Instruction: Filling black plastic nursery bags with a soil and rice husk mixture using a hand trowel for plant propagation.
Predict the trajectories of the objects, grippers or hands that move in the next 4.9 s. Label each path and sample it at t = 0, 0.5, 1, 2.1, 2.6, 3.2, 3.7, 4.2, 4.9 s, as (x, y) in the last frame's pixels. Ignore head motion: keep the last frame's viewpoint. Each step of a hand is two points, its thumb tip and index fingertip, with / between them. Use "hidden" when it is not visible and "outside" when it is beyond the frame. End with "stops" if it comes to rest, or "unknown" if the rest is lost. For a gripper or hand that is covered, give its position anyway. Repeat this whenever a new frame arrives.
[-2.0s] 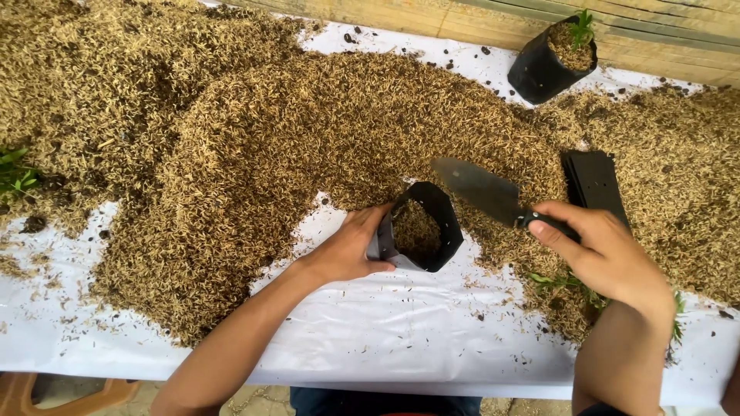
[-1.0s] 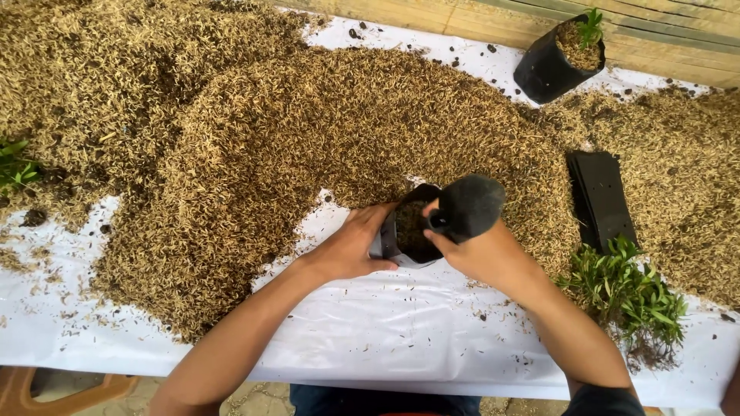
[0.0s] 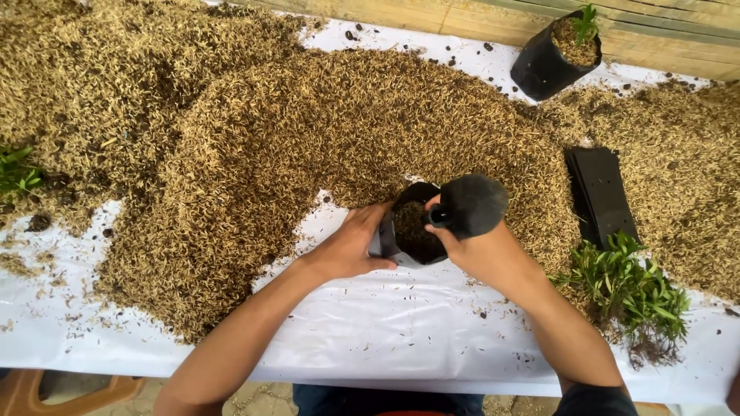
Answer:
black hand trowel: (462, 210) (471, 223) (444, 215) (451, 199) (462, 215) (448, 206) (455, 209) (458, 216) (457, 209)
right hand: (431, 220)/(426, 215) (444, 245)/(435, 244) (414, 235)/(408, 228) (415, 208)/(411, 198) (437, 232)/(432, 228) (417, 219)/(411, 213) (420, 219)/(413, 204) (426, 232)/(423, 222) (422, 214)/(419, 205)

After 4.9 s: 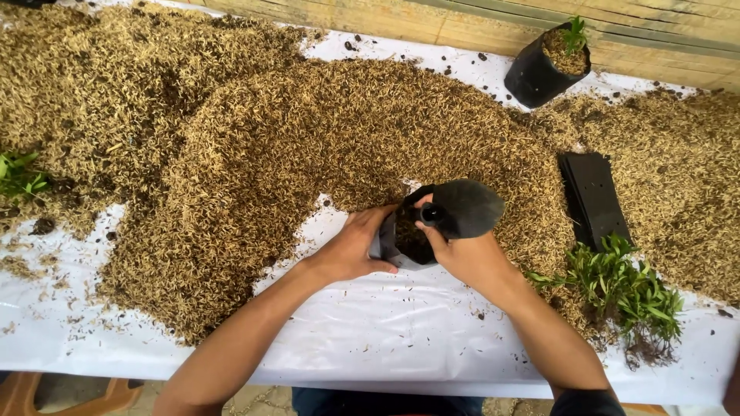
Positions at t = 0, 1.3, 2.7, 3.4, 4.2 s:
black hand trowel: (454, 210) (544, 177) (382, 184) (467, 216) (502, 184)
open black nursery bag with soil mix: (410, 229) (419, 230) (436, 288) (407, 229) (411, 234)
left hand: (400, 275)/(397, 207) (401, 277)/(398, 207) (401, 315)/(422, 248) (389, 271)/(385, 199) (386, 276)/(396, 211)
right hand: (421, 215)/(418, 207) (480, 210)/(474, 194) (408, 186)/(395, 170) (522, 219)/(487, 190) (543, 202)/(526, 173)

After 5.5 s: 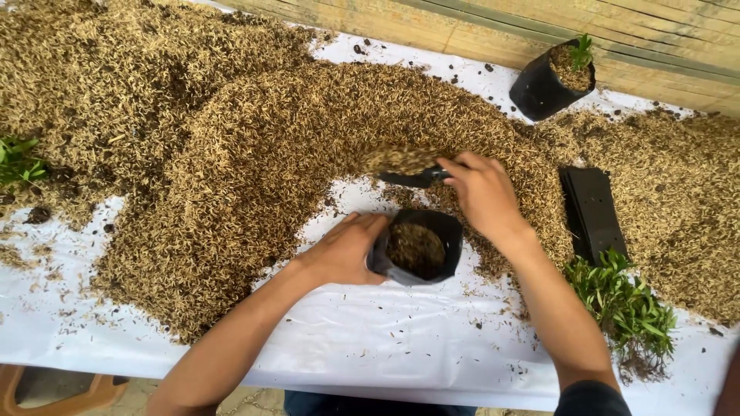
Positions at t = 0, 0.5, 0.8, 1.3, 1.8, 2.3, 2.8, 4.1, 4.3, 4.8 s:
black hand trowel: (421, 176) (474, 209) (458, 208) (500, 158) (459, 206) (446, 214) (470, 200) (463, 208) (460, 219) (441, 214)
open black nursery bag with soil mix: (417, 246) (408, 228) (406, 227) (406, 227) (403, 227) stops
left hand: (389, 283)/(392, 232) (386, 269)/(381, 213) (388, 268)/(383, 208) (396, 274)/(386, 200) (391, 272)/(389, 203) stops
right hand: (450, 183)/(441, 166) (540, 212)/(502, 183) (510, 215)/(484, 187) (452, 216)/(442, 188) (431, 234)/(425, 218) (410, 227)/(408, 214) (426, 216)/(422, 200) (424, 223)/(425, 209) (427, 234)/(427, 221) (408, 241)/(405, 224)

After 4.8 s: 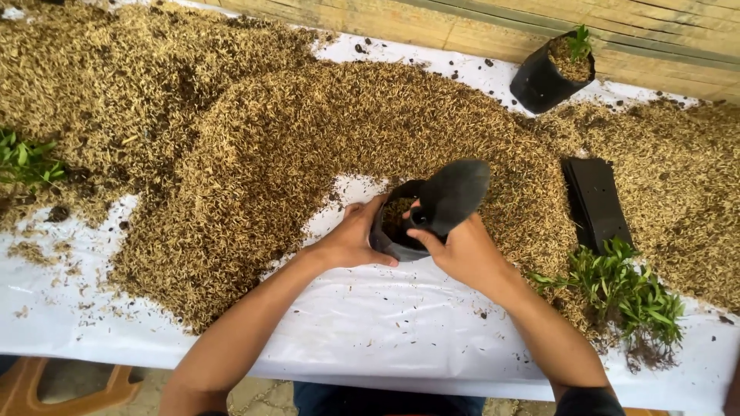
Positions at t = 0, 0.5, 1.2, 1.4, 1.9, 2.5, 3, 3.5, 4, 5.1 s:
black hand trowel: (443, 202) (452, 191) (470, 202) (457, 204) (462, 209) (434, 187) (455, 197) (532, 168) (430, 221) (449, 168)
open black nursery bag with soil mix: (406, 222) (407, 222) (411, 222) (408, 222) (409, 220) (405, 223) (407, 221) (415, 221) (428, 274) (412, 224)
left hand: (401, 269)/(395, 197) (400, 268)/(395, 200) (398, 267)/(396, 198) (399, 267)/(397, 197) (401, 267)/(396, 197) (400, 268)/(396, 197) (401, 267)/(396, 197) (400, 267)/(396, 199) (394, 306)/(418, 242) (395, 270)/(396, 206)
right hand: (411, 229)/(408, 212) (414, 204)/(412, 191) (440, 219)/(437, 207) (429, 228)/(427, 214) (422, 222)/(420, 207) (400, 202)/(399, 190) (425, 215)/(425, 201) (478, 197)/(476, 175) (459, 234)/(441, 217) (474, 180)/(468, 163)

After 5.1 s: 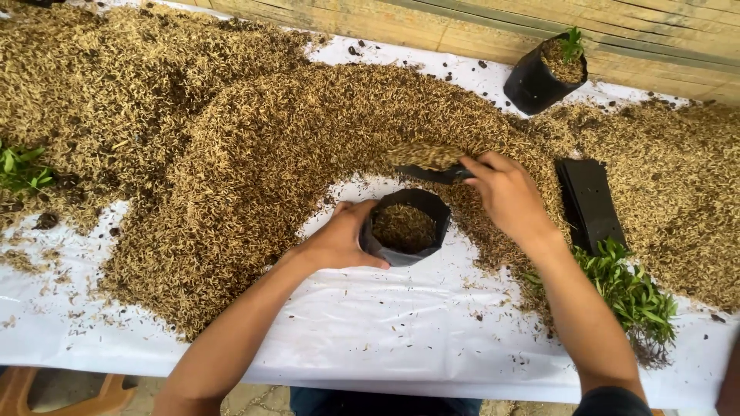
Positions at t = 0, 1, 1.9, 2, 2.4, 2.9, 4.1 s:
black hand trowel: (443, 171) (444, 209) (450, 205) (459, 210) (435, 210) (442, 196) (452, 208)
left hand: (390, 274)/(390, 210) (396, 276)/(388, 203) (395, 276)/(389, 202) (395, 276)/(389, 202) (396, 276)/(390, 200) (399, 276)/(389, 197) (409, 272)/(392, 184)
right hand: (468, 183)/(461, 166) (491, 215)/(469, 199) (420, 218)/(415, 204) (421, 228)/(415, 213) (396, 224)/(393, 211) (399, 217)/(400, 202) (407, 218)/(404, 205)

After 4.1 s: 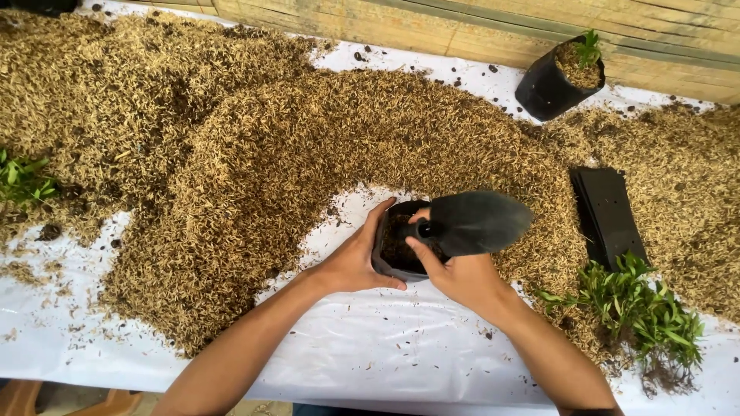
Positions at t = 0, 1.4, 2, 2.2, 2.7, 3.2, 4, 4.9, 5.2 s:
black hand trowel: (461, 225) (453, 221) (457, 233) (463, 228) (452, 225) (451, 224) (461, 220) (447, 229) (474, 214)
right hand: (413, 235)/(410, 221) (407, 231)/(414, 228) (413, 236)/(412, 227) (424, 230)/(419, 220) (411, 252)/(410, 247) (411, 231)/(405, 224) (414, 237)/(412, 224) (403, 246)/(399, 231) (424, 233)/(423, 220)

